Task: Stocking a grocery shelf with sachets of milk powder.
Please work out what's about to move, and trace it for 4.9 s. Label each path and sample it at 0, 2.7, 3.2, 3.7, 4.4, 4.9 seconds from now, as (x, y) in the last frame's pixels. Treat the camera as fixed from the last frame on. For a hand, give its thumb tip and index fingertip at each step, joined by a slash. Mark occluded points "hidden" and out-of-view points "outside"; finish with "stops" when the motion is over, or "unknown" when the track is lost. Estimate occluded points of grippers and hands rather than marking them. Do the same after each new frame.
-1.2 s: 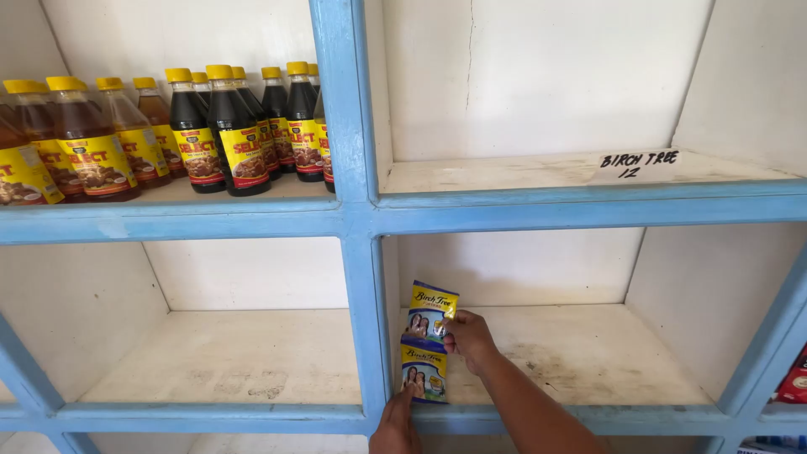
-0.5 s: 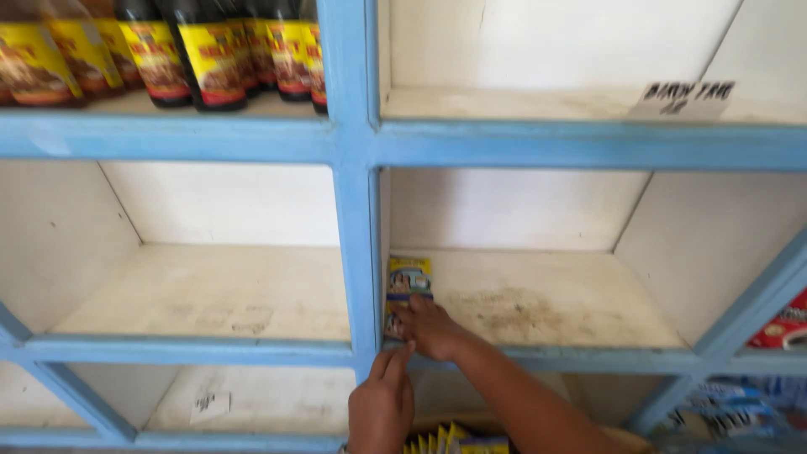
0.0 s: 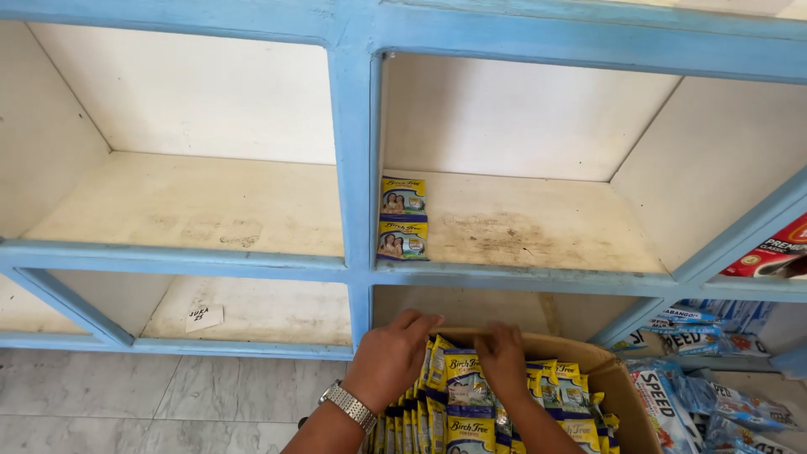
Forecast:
yellow Birch Tree twin sachet: (470, 411) (470, 411) (470, 411) (470, 411) (468, 420) (524, 298)

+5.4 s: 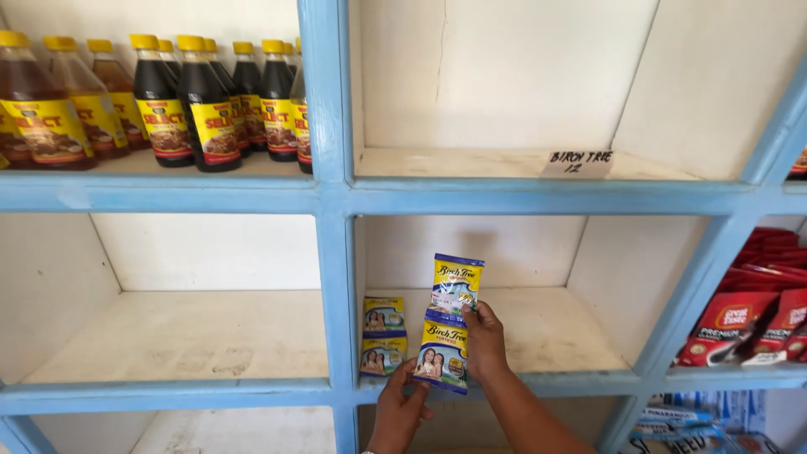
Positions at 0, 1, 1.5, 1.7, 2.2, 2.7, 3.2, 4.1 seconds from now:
yellow Birch Tree twin sachet: (449, 322) (422, 320) (421, 323) (420, 322) (429, 328) stops
yellow Birch Tree twin sachet: hidden hidden hidden hidden outside outside outside (474, 344)
left hand: (425, 388)/(418, 362) (418, 384)/(423, 365) (399, 403)/(393, 362) (399, 402)/(392, 364) (432, 420)/(437, 381) outside outside/(476, 435) (460, 400)/(452, 363)
right hand: (465, 306)/(458, 305) (417, 336)/(412, 328) (407, 344)/(406, 326) (400, 361)/(391, 342) (460, 383)/(459, 374) outside (528, 447)/(521, 442) (487, 317)/(481, 318)

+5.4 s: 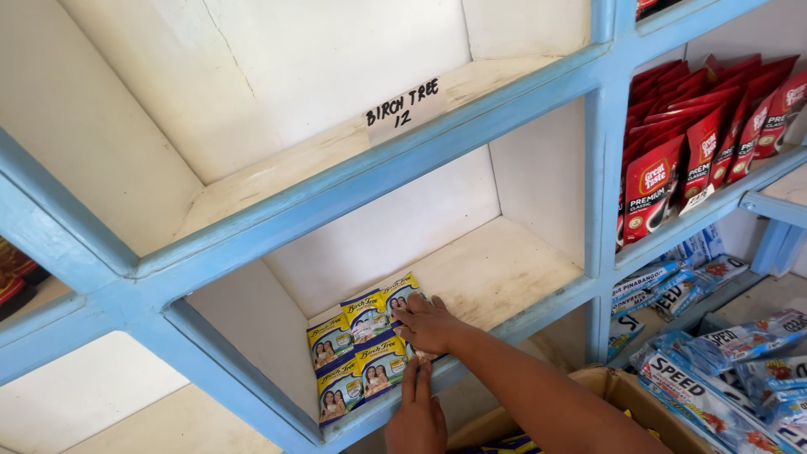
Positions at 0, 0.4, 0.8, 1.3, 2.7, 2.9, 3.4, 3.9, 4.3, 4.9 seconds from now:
yellow Birch Tree twin sachet: hidden hidden outside outside (360, 348) (348, 342) (338, 338) (329, 342) (325, 345) (321, 354)
left hand: (434, 403)/(423, 360) (441, 423)/(431, 378) (461, 433)/(466, 405) (455, 448)/(462, 422) (358, 408)/(346, 392) (348, 403)/(339, 384) (347, 407)/(343, 380) (361, 407)/(357, 376) (368, 414)/(364, 387) (439, 428)/(444, 409)
right hand: (400, 331)/(396, 310) (405, 314)/(409, 291) (513, 442)/(520, 430) outside (374, 314)/(372, 318) (362, 309)/(359, 311) (350, 306)/(348, 306) (327, 349)/(322, 335) (318, 343)/(312, 323) (518, 409)/(522, 397)

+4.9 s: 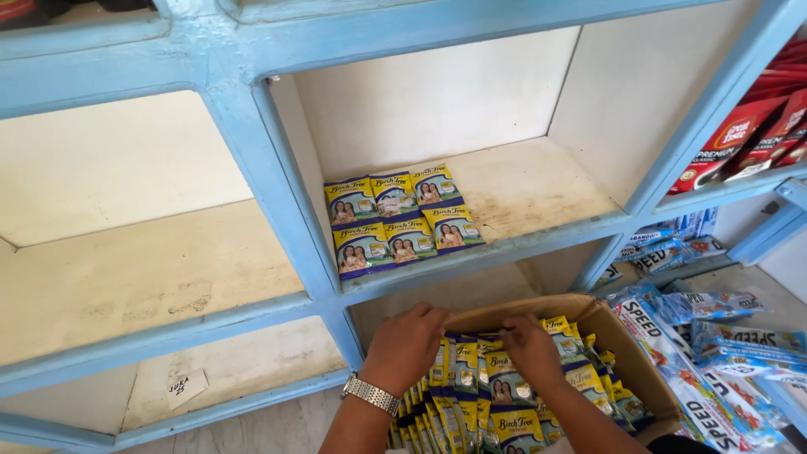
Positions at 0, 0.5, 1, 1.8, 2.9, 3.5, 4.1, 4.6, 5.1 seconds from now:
yellow Birch Tree twin sachet: (511, 404) (493, 399) (497, 321) (451, 267) (396, 226) (385, 223) (392, 220) stops
yellow Birch Tree twin sachet: hidden hidden hidden hidden hidden hidden (529, 389) (517, 387) (530, 298)
left hand: (440, 333)/(447, 318) (447, 343)/(455, 329) (456, 351)/(459, 327) (428, 313)/(421, 302) (394, 275)/(391, 254) (381, 281)/(384, 261) (474, 335)/(485, 324) (467, 350)/(473, 340) (482, 354)/(492, 327)
right hand: (502, 334)/(507, 324) (493, 392)/(501, 375) (514, 301)/(507, 295) (467, 245)/(461, 248) (402, 204)/(403, 204) (380, 235)/(376, 219) (515, 332)/(520, 321) (512, 363)/(513, 356) (542, 274)/(538, 264)

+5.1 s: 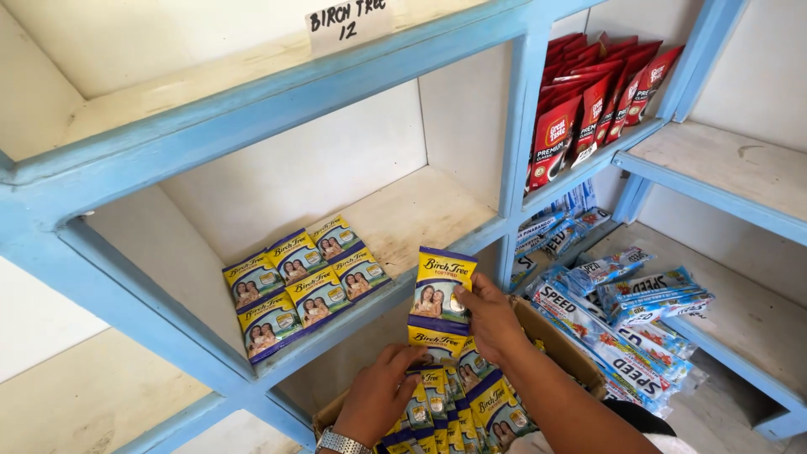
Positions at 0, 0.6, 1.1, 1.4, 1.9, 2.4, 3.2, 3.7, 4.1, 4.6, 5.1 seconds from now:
yellow Birch Tree twin sachet: (440, 318) (448, 296) (413, 231) (393, 212) (380, 232) (380, 235) (368, 240) stops
yellow Birch Tree twin sachet: hidden hidden hidden hidden hidden hidden (463, 383) (480, 376) (446, 376) (448, 310) (428, 236)
left hand: (419, 382)/(423, 353) (421, 362)/(425, 335) (415, 298)/(416, 287) (393, 267)/(393, 260) (387, 261)/(388, 257) (385, 266)/(385, 260) (412, 376)/(417, 366) (419, 379)/(422, 366) (426, 365)/(421, 344) (442, 353)/(436, 330) (428, 280)/(403, 252)
right hand: (456, 287)/(451, 278) (457, 265)/(449, 261) (415, 219)/(409, 208) (395, 198)/(392, 187) (392, 232)/(387, 213) (397, 248)/(393, 238) (452, 307)/(451, 299) (486, 369)/(479, 358) (466, 359)/(459, 346) (464, 296)/(461, 287) (433, 214)/(430, 212)

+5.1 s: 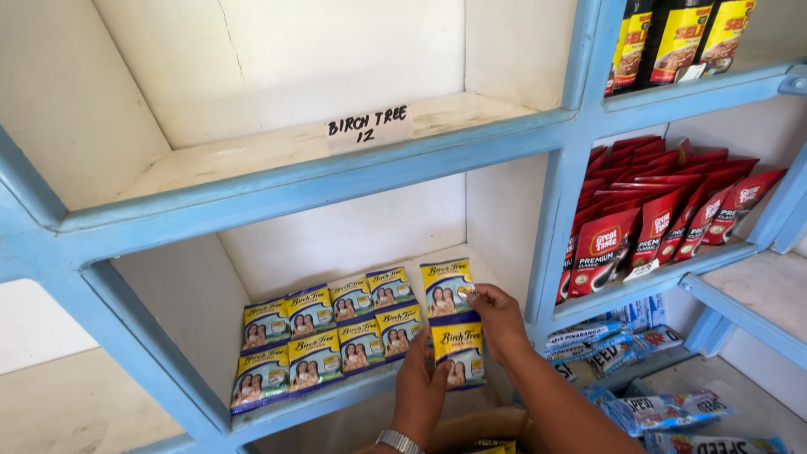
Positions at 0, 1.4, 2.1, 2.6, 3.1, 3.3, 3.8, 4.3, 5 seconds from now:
yellow Birch Tree twin sachet: (454, 320) (470, 282) (484, 291) stops
yellow Birch Tree twin sachet: hidden hidden outside outside outside (483, 435) (433, 359) (434, 298) (445, 308)
left hand: (448, 365)/(429, 329) outside outside outside outside/(441, 434) (450, 437)/(445, 408) (413, 345)/(409, 343) (416, 284)/(396, 265) (422, 292)/(409, 267)
right hand: (469, 296)/(466, 293) (469, 305)/(469, 283) outside/(521, 449) outside outside/(484, 441) (502, 435)/(498, 414) (462, 414)/(457, 392) (471, 369)/(477, 335) (455, 400)/(459, 358)

